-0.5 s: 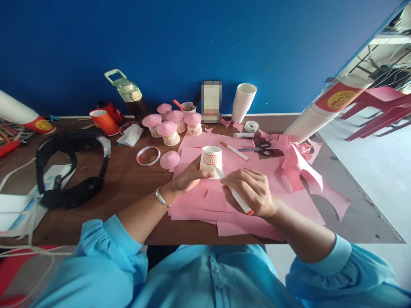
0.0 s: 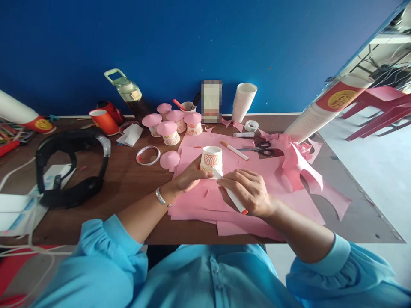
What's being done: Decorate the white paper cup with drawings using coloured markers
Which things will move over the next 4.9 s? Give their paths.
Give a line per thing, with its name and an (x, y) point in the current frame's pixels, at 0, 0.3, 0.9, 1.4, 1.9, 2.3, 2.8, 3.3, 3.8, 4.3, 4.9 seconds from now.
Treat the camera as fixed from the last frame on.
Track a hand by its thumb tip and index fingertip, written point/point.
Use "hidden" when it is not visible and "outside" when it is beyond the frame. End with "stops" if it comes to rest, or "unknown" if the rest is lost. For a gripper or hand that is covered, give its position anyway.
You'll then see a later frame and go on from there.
white craft knife with orange end: (232, 195) (232, 194) (236, 190) (238, 187) (232, 194) (231, 193) (236, 190) (239, 188) (231, 195) (229, 193) (234, 189)
right hand: (221, 184)/(218, 185) (221, 184)/(218, 183) (227, 178)/(222, 177) (231, 176)/(223, 174) (221, 184)/(217, 184) (221, 183)/(217, 183) (226, 178)/(222, 178) (230, 175)/(224, 174) (221, 185)/(218, 185) (220, 183)/(217, 184) (225, 178)/(220, 178)

